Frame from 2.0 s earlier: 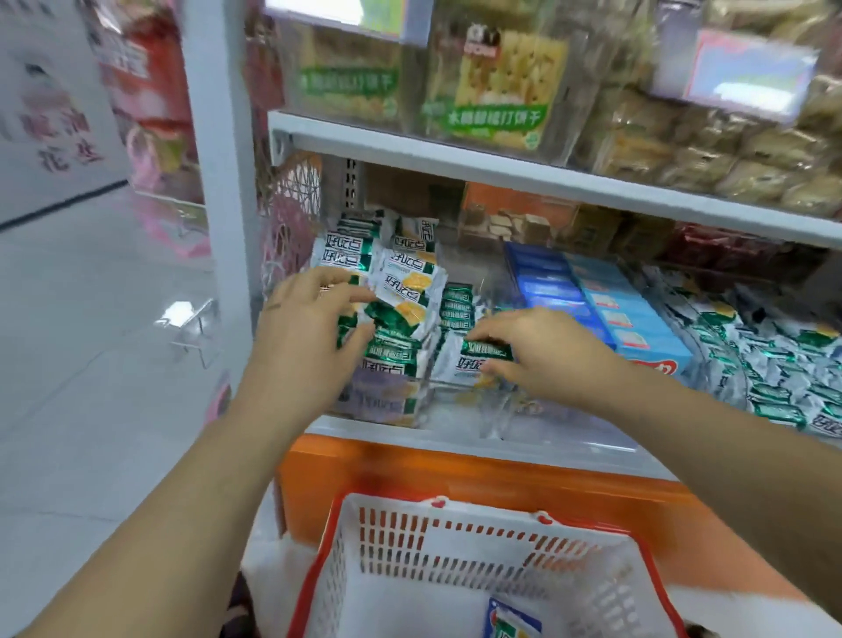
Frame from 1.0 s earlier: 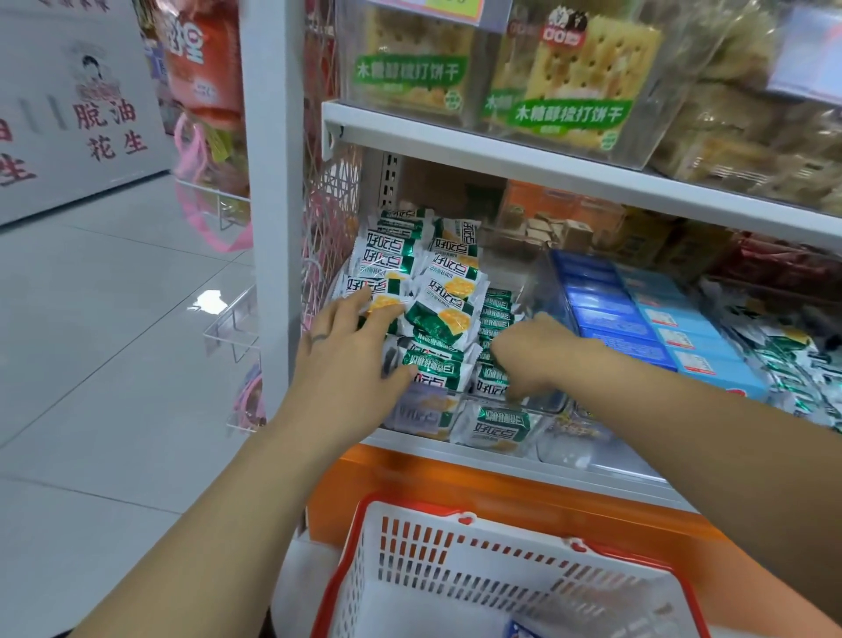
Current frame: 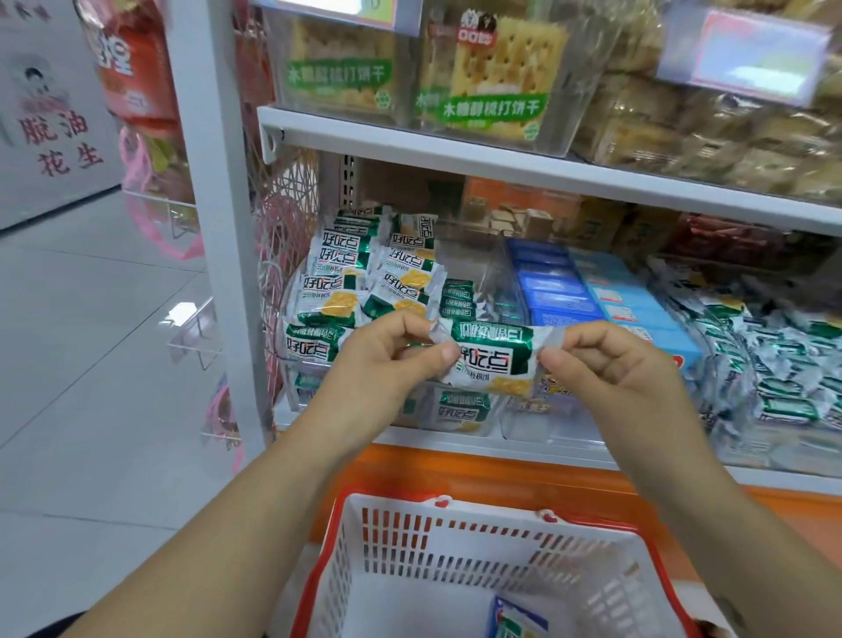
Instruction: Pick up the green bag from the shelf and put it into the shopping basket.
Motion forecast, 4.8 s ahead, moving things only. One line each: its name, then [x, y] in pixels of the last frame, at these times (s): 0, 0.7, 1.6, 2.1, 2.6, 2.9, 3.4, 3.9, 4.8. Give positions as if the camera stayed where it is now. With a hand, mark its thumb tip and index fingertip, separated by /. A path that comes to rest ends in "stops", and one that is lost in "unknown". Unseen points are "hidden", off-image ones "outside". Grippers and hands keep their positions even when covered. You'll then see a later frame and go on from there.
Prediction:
green and white biscuit packet: [491, 355] [479, 361] [489, 356] [504, 361] [473, 372] [488, 355] [492, 325] [465, 367] hidden
left hand: [454, 350]/[446, 351] [439, 330]/[431, 353] [454, 347]/[444, 312] [463, 352]/[468, 343] [442, 353]/[441, 326] [446, 328]/[457, 321] [415, 317]/[425, 288] [346, 298]/[348, 274] [344, 307]/[344, 281]
right hand: [543, 360]/[545, 359] [508, 340]/[514, 372] [514, 359]/[526, 339] [537, 363]/[532, 365] [459, 424]/[470, 358] [492, 362]/[478, 328] [494, 331]/[482, 301] [458, 382]/[455, 363] [463, 345]/[481, 328]

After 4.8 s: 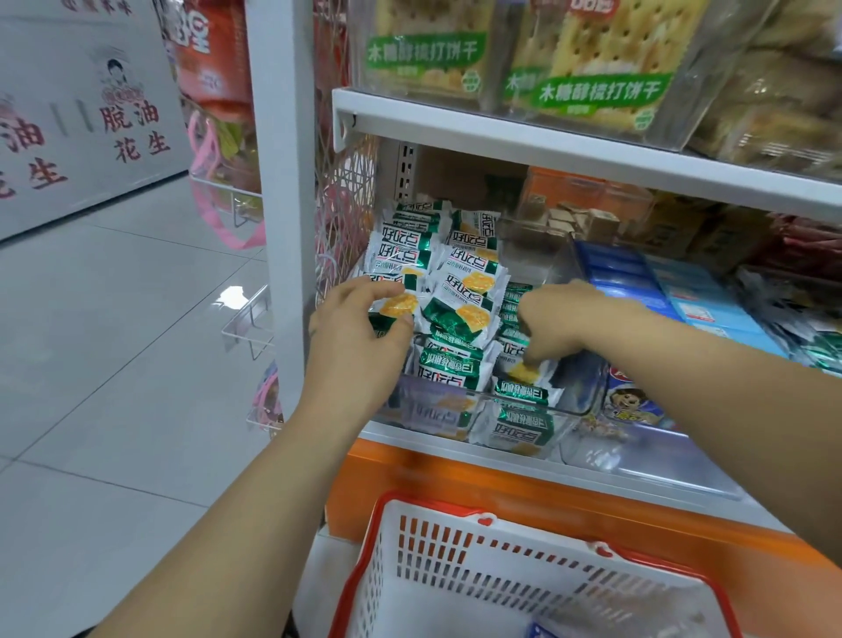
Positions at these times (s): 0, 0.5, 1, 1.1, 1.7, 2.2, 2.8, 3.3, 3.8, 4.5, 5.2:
green and white biscuit packet: [524, 358] [560, 371] [557, 382] [546, 364] [565, 360] [538, 353] [545, 352] [546, 342] [557, 361] [558, 366] [527, 361]
left hand: [404, 309]/[406, 281] [526, 344]/[527, 291] [511, 329]/[539, 345] [493, 317]/[516, 323] [504, 333]/[511, 333] [481, 337]/[488, 331] [488, 322]/[496, 326] [520, 348]/[503, 263] [509, 348]/[502, 305] [546, 374]/[552, 349] [414, 297]/[425, 279]
right hand: [524, 356]/[547, 340] [564, 381]/[553, 348] [567, 403]/[557, 361] [585, 382]/[591, 347] [614, 341]/[636, 337] [588, 354]/[586, 340] [600, 350]/[606, 357] [582, 367]/[594, 342] [614, 337]/[625, 338] [568, 379]/[562, 342] [523, 360]/[544, 338]

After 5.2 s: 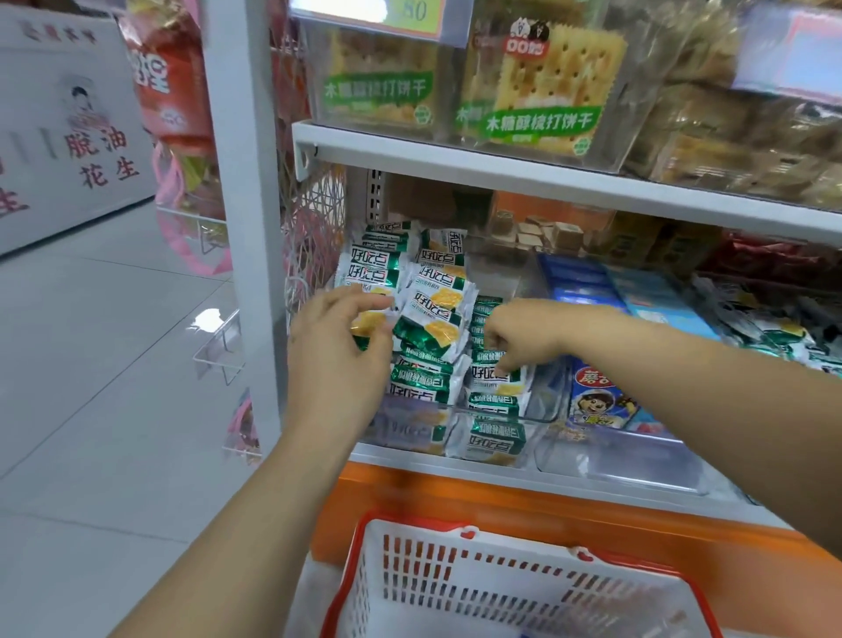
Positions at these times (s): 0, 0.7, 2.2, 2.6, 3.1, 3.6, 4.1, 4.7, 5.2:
green and white biscuit packet: hidden hidden [532, 365] [512, 362] [513, 356] [518, 363] [517, 381] [509, 377] [507, 355]
left hand: [382, 316]/[392, 298] [382, 324]/[394, 307] [502, 355]/[486, 349] [468, 349]/[471, 337] [459, 352]/[466, 329] [466, 314]/[487, 348] [492, 363]/[490, 339] [454, 345]/[458, 341] [497, 352]/[494, 344]
right hand: [494, 371]/[512, 348] [496, 358]/[497, 340] [574, 338]/[585, 353] [537, 357]/[522, 355] [549, 356]/[541, 350] [587, 322]/[561, 374] [555, 358]/[567, 360] [519, 424]/[542, 335] [543, 366]/[529, 360]

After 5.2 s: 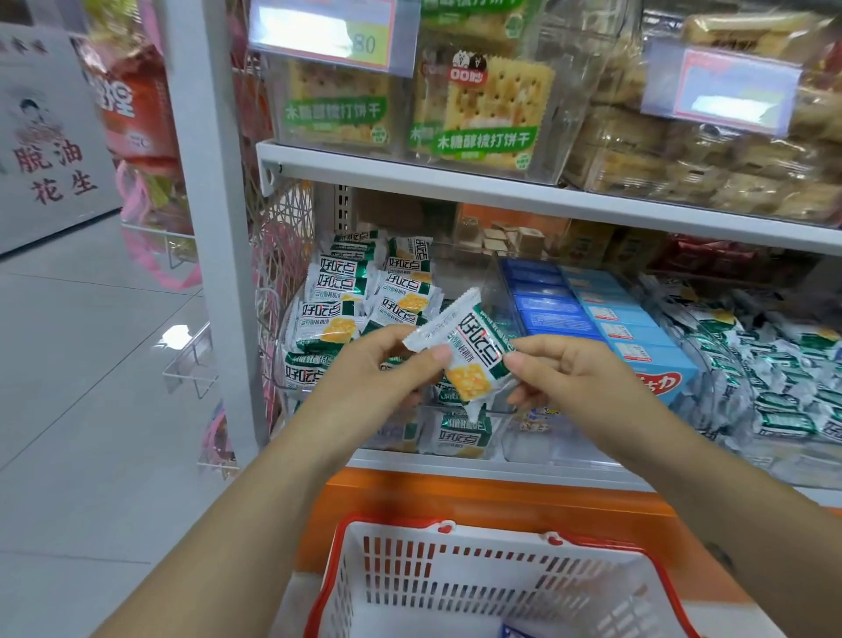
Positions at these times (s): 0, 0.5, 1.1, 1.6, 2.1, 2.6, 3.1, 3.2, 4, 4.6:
green and white biscuit packet: [467, 353] [498, 308] [461, 360] [454, 348] stops
green and white biscuit packet: hidden hidden hidden hidden hidden [506, 338] [476, 372] [468, 358] [460, 360] [468, 365]
left hand: [455, 349]/[455, 342] [404, 326]/[407, 308] [338, 317]/[340, 298] [338, 322]/[342, 310] [337, 324]/[343, 310] [341, 330]/[349, 312] [465, 368]/[455, 351] [449, 355]/[440, 335] [420, 337]/[430, 363] [434, 336]/[437, 349]
right hand: [500, 361]/[488, 356] [509, 319]/[498, 292] [459, 369]/[464, 346] [469, 343]/[457, 335] [463, 332]/[464, 330] [532, 308]/[515, 317] [510, 358]/[503, 336] [509, 374]/[507, 351] [495, 353]/[485, 361] [499, 340]/[510, 360]

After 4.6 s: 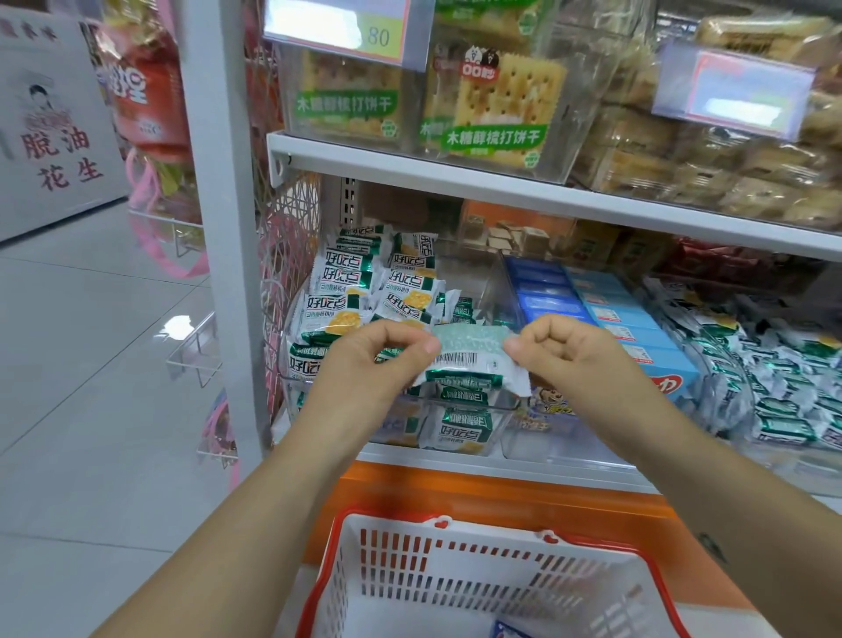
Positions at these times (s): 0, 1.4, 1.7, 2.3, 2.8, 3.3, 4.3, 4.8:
green and white biscuit packet: [471, 360] [466, 344] [469, 353] [462, 310] [456, 327] [456, 335] [456, 335] hidden
green and white biscuit packet: hidden hidden hidden hidden hidden hidden [493, 310] [493, 372]
left hand: [438, 331]/[440, 344] [460, 346]/[459, 326] [457, 355]/[452, 319] [343, 299]/[354, 282] [349, 306]/[362, 292] [351, 315]/[363, 303] [357, 306]/[377, 292] [480, 371]/[482, 344]
right hand: [502, 336]/[513, 357] [482, 350]/[468, 350] [480, 359]/[477, 329] [476, 302]/[451, 290] [448, 325]/[444, 303] [460, 335]/[451, 330] [521, 298]/[530, 307] [522, 349]/[532, 349]

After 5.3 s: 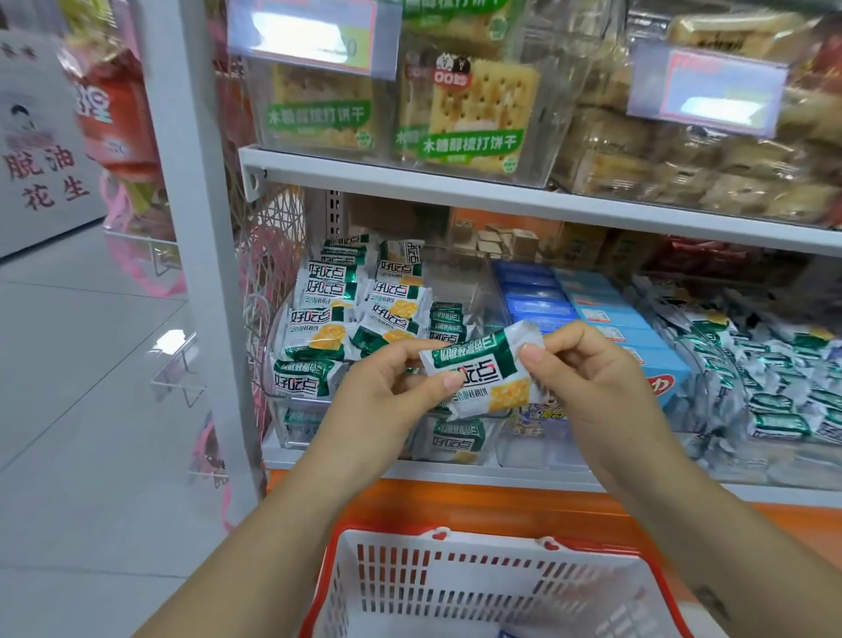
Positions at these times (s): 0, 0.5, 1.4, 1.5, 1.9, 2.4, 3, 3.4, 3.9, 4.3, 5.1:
green and white biscuit packet: [484, 370] [465, 370] [460, 369] [458, 362] [451, 366] [459, 380] [462, 377] [477, 322] [446, 320] [448, 323] [450, 328]
left hand: [461, 372]/[456, 341] [420, 352]/[434, 366] [416, 372]/[429, 350] [409, 359]/[430, 347] [433, 356]/[406, 319] [442, 367]/[433, 323] [451, 371]/[454, 351] [414, 341]/[423, 312] [351, 322]/[362, 290] [338, 327]/[352, 305] [340, 328]/[354, 312]
right hand: [517, 350]/[529, 366] [489, 342]/[493, 359] [492, 341]/[505, 366] [515, 328]/[509, 359] [474, 377]/[490, 341] [499, 358]/[500, 365] [474, 361]/[464, 372] [484, 330]/[480, 304] [454, 333]/[453, 311] [450, 353]/[447, 341] [458, 307]/[472, 311]

